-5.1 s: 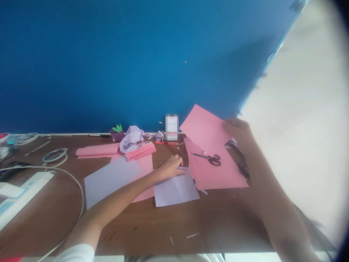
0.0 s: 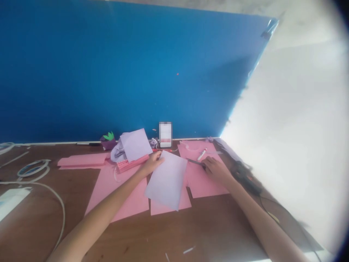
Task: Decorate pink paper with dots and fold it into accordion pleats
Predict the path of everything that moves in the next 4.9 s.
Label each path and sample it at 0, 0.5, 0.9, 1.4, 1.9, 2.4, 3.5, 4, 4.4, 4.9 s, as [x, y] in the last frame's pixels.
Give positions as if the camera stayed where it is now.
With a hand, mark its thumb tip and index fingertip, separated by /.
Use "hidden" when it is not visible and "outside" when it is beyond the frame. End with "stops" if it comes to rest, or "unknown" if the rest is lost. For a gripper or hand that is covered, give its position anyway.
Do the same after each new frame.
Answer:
black-handled scissors: [201, 164] [202, 163] [199, 159] [199, 159] [203, 167] [201, 172] stops
right hand: [210, 167]/[203, 164] [211, 166]/[204, 162] [209, 167]/[200, 157] [202, 164]/[200, 157] [204, 173]/[200, 168] [202, 176]/[198, 173] stops

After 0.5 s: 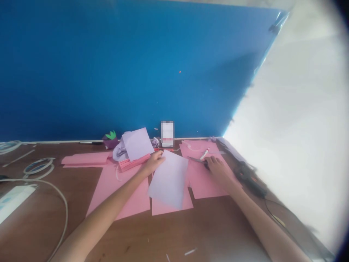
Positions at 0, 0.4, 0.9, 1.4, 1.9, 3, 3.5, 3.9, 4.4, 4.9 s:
rectangular lilac paper sheet: [170, 178] [169, 177] [169, 174] [168, 178] [167, 179] [166, 181] [167, 180] [167, 181] [166, 181] [164, 182]
black-handled scissors: [203, 162] [200, 158] [201, 159] [204, 167] [202, 171] [201, 172] stops
right hand: [212, 166]/[205, 161] [210, 167]/[201, 156] [204, 164]/[201, 157] [205, 173]/[201, 168] [203, 176]/[199, 173] [204, 178]/[198, 174] stops

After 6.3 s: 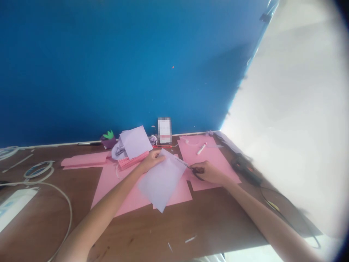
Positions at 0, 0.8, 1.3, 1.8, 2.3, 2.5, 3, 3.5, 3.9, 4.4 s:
rectangular lilac paper sheet: [163, 179] [163, 179] [163, 180] [163, 181] [163, 181] [163, 182] [163, 182] [164, 186] [164, 186] hidden
left hand: [166, 157]/[169, 155] [167, 157]/[168, 156] [168, 158]/[170, 156] [169, 159]/[170, 157] [169, 159]/[170, 157] [169, 159]/[171, 158] [169, 160]/[171, 159] [172, 163]/[174, 160] [171, 163]/[173, 161] unknown

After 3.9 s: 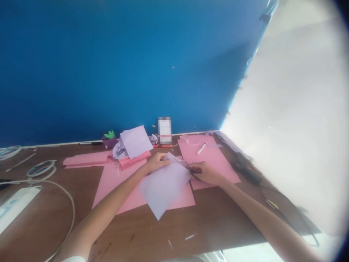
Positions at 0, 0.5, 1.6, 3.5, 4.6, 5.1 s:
rectangular lilac paper sheet: [165, 185] hidden [167, 188] [95, 174] stops
black-handled scissors: [188, 168] [188, 168] [187, 168] [195, 157] stops
right hand: [192, 174]/[187, 172] [192, 173]/[188, 172] [190, 174]/[186, 171] [197, 162]/[196, 157] [192, 167]/[190, 168] [196, 165]/[191, 164]

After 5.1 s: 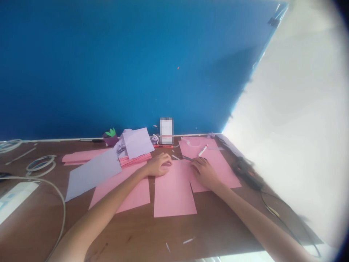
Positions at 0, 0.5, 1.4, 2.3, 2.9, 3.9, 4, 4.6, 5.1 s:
small lilac paper square: [139, 143] [139, 143] [139, 143] [139, 143] [139, 143] [128, 139] [128, 139] [127, 139] [132, 142]
rectangular lilac paper sheet: [94, 173] [94, 173] [94, 173] [94, 173] [94, 173] [84, 175] stops
short pleated pink paper stack: [135, 159] [135, 159] [135, 159] [135, 159] [135, 159] [115, 158] [115, 157] [113, 157] [122, 159]
crumpled lilac paper: [121, 146] [121, 146] [121, 146] [121, 146] [121, 146] hidden hidden hidden [123, 137]
left hand: [168, 169]/[172, 166] [163, 167]/[168, 171] [163, 167]/[169, 172] [169, 171]/[171, 166] [169, 166]/[170, 166] [141, 150]/[142, 145] [140, 150]/[141, 145] [138, 150]/[140, 150] [148, 149]/[146, 149]
right hand: [197, 167]/[191, 166] [189, 176]/[183, 173] [188, 176]/[182, 175] [189, 176]/[182, 175] [190, 175]/[185, 175] stops

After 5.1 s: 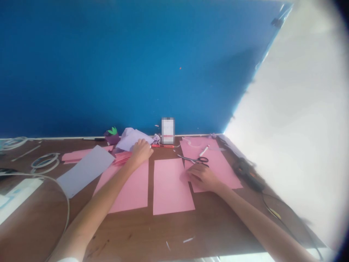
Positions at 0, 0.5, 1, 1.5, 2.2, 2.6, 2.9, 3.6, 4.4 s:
small lilac paper square: [134, 140] [139, 138] [136, 138] [139, 137] [135, 139] [129, 140] [122, 143] [125, 145] [125, 145]
large pink paper sheet: [124, 185] [129, 185] [129, 183] [137, 179] [138, 179] [133, 182] [128, 186] [120, 188] [120, 188]
white tape roll: hidden hidden hidden [144, 135] [148, 141] [147, 135] [145, 133] [165, 151] [165, 153]
short pleated pink paper stack: [123, 158] [128, 158] [131, 158] [136, 157] [136, 159] [134, 161] [122, 162] [115, 167] [115, 167]
crumpled lilac paper: [125, 136] hidden hidden hidden hidden hidden hidden [112, 152] [112, 152]
left hand: [149, 149]/[148, 148] [153, 145]/[151, 146] [152, 138]/[148, 141] [143, 129]/[145, 134] [152, 138]/[150, 144] [147, 132]/[145, 138] [146, 130]/[147, 134] [159, 144]/[163, 147] [162, 146]/[164, 148]
right hand: [192, 174]/[187, 174] [192, 173]/[187, 174] [193, 171]/[186, 167] [193, 170]/[187, 167] [161, 160]/[156, 155] [153, 159]/[152, 157] [144, 164]/[143, 159] [170, 157]/[170, 157] [174, 155]/[173, 155]

